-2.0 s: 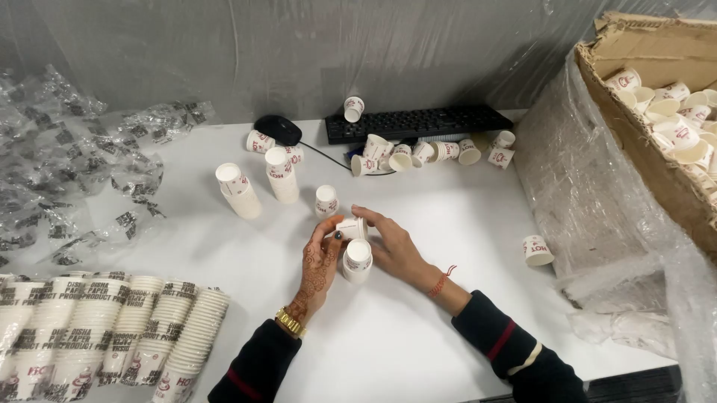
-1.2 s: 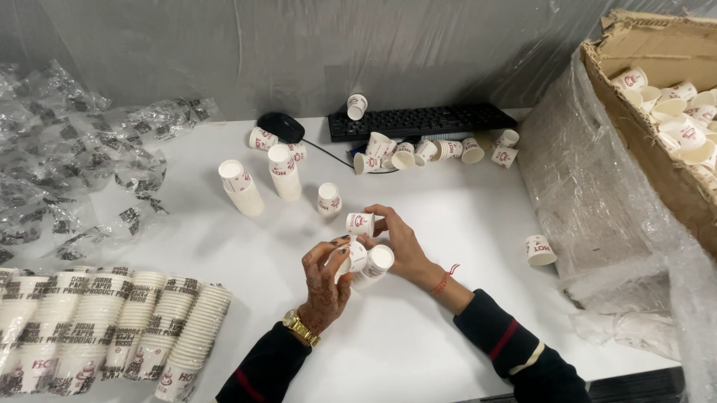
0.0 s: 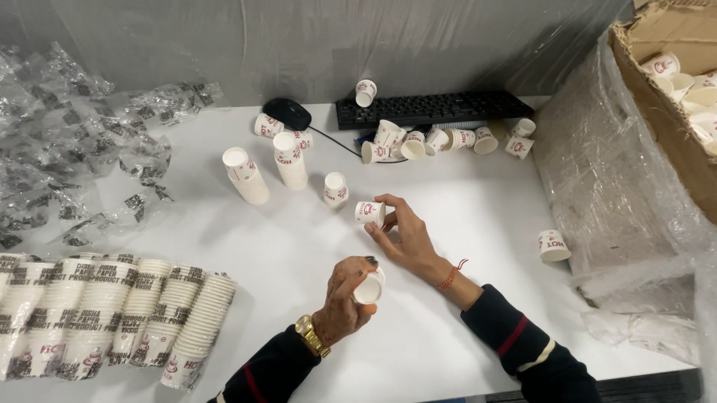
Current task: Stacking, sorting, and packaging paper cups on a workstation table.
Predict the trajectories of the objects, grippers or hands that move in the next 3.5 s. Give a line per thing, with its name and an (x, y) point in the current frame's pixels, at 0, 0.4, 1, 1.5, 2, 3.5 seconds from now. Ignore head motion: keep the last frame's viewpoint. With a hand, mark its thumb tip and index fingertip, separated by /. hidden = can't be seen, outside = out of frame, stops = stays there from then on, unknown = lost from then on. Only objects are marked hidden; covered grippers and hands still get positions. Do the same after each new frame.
stack of upside-down paper cups: (367, 291) (366, 254) (371, 246) (369, 245) (366, 242) hidden
white paper cup with red print: (367, 285) (368, 248) hidden hidden hidden hidden
white paper cup with red print: (370, 214) (387, 211) (369, 240) (369, 240) (367, 236) hidden
white paper cup with red print: (413, 146) (413, 146) (413, 146) (413, 146) (413, 142) (389, 220)
left hand: (379, 305)/(364, 274) (383, 263)/(362, 231) (388, 258)/(361, 217) (386, 257)/(363, 224) (382, 257)/(360, 225) unknown
right hand: (368, 226)/(379, 198) (382, 220)/(397, 202) (365, 250)/(379, 231) (404, 168)/(421, 145) (377, 172)/(392, 147) (386, 244)/(382, 207)

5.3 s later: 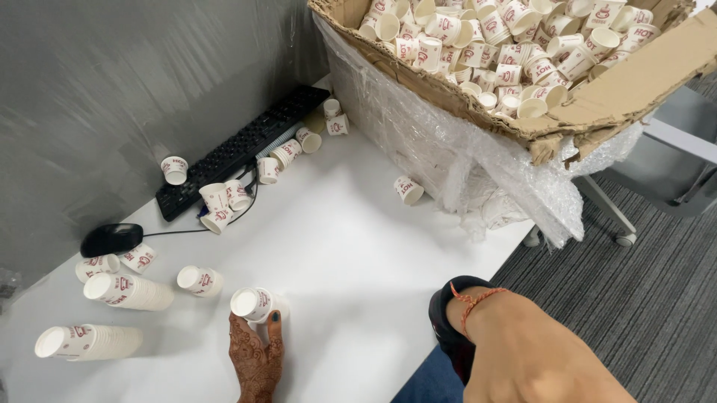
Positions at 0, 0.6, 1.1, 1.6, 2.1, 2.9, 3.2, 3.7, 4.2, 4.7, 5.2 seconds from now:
stack of upside-down paper cups: (260, 306) (259, 307) (259, 308) (257, 308) (254, 306) (253, 311) (250, 319) (253, 318) (258, 313) (258, 314) (263, 309)
white paper cup with red print: (409, 190) (409, 190) (409, 190) (406, 193) (403, 195) (259, 224) (212, 328) (256, 306) (261, 300) stops
white paper cup with red print: (289, 151) (289, 151) (289, 151) (289, 151) (289, 151) (289, 151) (289, 151) (289, 151) (289, 151) (300, 163) (283, 185)
white paper cup with red print: (308, 140) (308, 140) (308, 140) (308, 140) (308, 140) (308, 140) (308, 140) (315, 161) (322, 183) (311, 184) (294, 185)
right hand: (554, 385)/(551, 377) (570, 393)/(564, 377) outside/(595, 391) (335, 218)/(317, 204) (383, 197)/(390, 170) (265, 212)/(259, 205) (224, 323)/(208, 305) (279, 193)/(268, 163) (311, 183)/(312, 147) (302, 181)/(299, 143) (275, 204)/(274, 175)

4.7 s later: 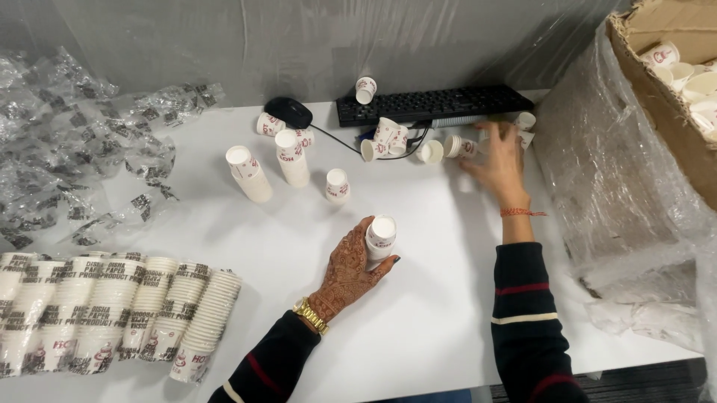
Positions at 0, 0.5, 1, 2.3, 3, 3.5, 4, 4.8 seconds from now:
white paper cup with red print: (465, 148) (449, 156) (368, 194) (369, 221) (335, 217) (339, 226) (346, 220) (356, 216)
white paper cup with red print: hidden (438, 152) (365, 198) (368, 212) (330, 215) (337, 224) (346, 225) (354, 223)
white paper cup with red print: (478, 170) (488, 161) (503, 145) (503, 145) (449, 152) (450, 152) (446, 163) (395, 229)
left hand: (394, 261)/(371, 218) (398, 270)/(372, 219) (385, 259)/(367, 210) (378, 255)/(362, 218) (355, 245)/(345, 218) (353, 235)/(324, 219) (358, 231)/(339, 210) (366, 231)/(347, 208)
right hand: (459, 163)/(481, 131) (438, 166)/(452, 143) (379, 206)/(367, 182) (387, 246)/(369, 224) (422, 171)/(438, 135) (433, 161)/(452, 137) (437, 156)/(451, 155) (384, 240)/(401, 215)

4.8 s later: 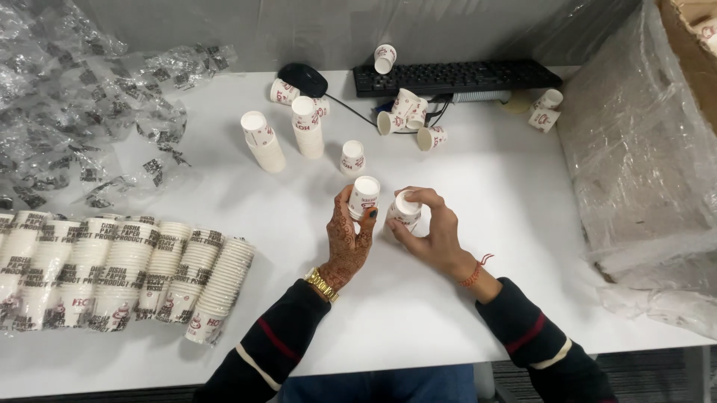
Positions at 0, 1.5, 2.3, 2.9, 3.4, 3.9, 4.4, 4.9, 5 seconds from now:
stack of upside-down paper cups: (402, 219) (266, 190) stops
white paper cup with red print: (364, 195) (354, 218) (414, 193) (382, 215) (421, 198) (378, 226) (378, 234) hidden hidden
white paper cup with red print: (362, 201) (352, 222) (376, 211) (375, 217) (378, 215) (348, 203) (379, 218) (389, 224) (389, 224)
white paper cup with red print: (406, 208) (259, 179) stops
left hand: (374, 210)/(356, 186) (363, 238)/(346, 205) (388, 225)/(368, 193) (387, 228)/(370, 197) (392, 232)/(368, 194) (363, 214)/(333, 190) (394, 229)/(371, 199) (406, 241)/(386, 208) (404, 240)/(393, 210)
right hand: (392, 219)/(411, 195) (295, 219)/(297, 190) (408, 200)/(403, 196) (396, 225)/(391, 199) (435, 204)/(426, 193) (374, 237)/(381, 215) (382, 253)/(387, 193) (416, 166)/(424, 131) (415, 167)/(421, 136)

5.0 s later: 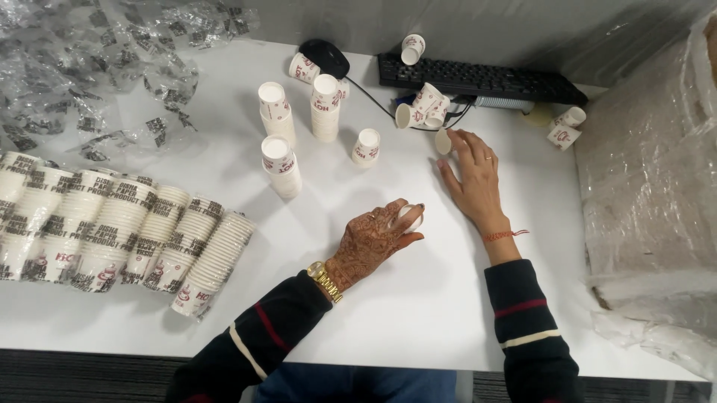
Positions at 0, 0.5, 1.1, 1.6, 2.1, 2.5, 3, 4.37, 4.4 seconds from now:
white paper cup with red print: (447, 141) (449, 157) (420, 198) (409, 207) (413, 210) (411, 210) (413, 209) hidden hidden
white paper cup with red print: (562, 135) (562, 135) (562, 135) (562, 135) (562, 135) (562, 135) (540, 141) (420, 203) (418, 205)
left hand: (421, 237)/(416, 205) (418, 238)/(425, 205) (410, 231)/(400, 188) (409, 231)/(406, 183) (415, 233)/(428, 196) (413, 231)/(426, 194) (412, 231)/(427, 193) (411, 230)/(408, 183) (411, 230)/(406, 183)
right hand: (439, 163)/(451, 132) (436, 167)/(453, 143) (419, 219)/(414, 184) (409, 230)/(408, 198) (489, 152)/(509, 136) (534, 147)/(592, 116) (530, 149)/(547, 140) (414, 224)/(407, 194) (411, 226)/(405, 194)

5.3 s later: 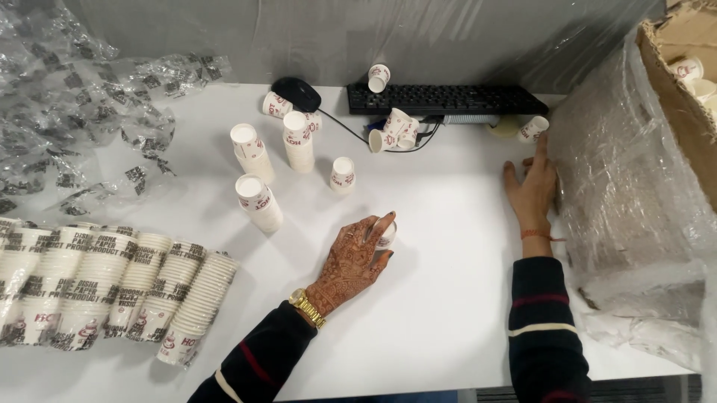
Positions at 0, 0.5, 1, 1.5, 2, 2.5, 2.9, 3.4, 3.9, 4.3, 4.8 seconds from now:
white paper cup with red print: (533, 129) (533, 129) (530, 131) (516, 141) (496, 154) (400, 200) (394, 208) (400, 201) (375, 251) (363, 250) hidden
white paper cup with red print: hidden hidden hidden hidden hidden (391, 198) (384, 206) (353, 198) (340, 221) (334, 214) (370, 234)
left hand: (388, 257)/(393, 214) (386, 258)/(393, 217) (386, 258)/(393, 217) (387, 257)/(393, 216) (396, 261)/(379, 207) (380, 244)/(378, 211) (379, 250)/(386, 216) (355, 232)/(358, 203) (354, 230)/(337, 204) (348, 227)/(327, 202) (379, 248)/(363, 216)
right hand: (508, 165)/(546, 132) (511, 154)/(538, 133) (512, 154)/(539, 133) (498, 151)/(533, 150) (477, 157)/(499, 137) (390, 213)/(396, 184) (388, 225)/(386, 196) (397, 209)/(395, 193) (373, 262)/(369, 238) (359, 266)/(358, 239) (357, 263)/(356, 229)

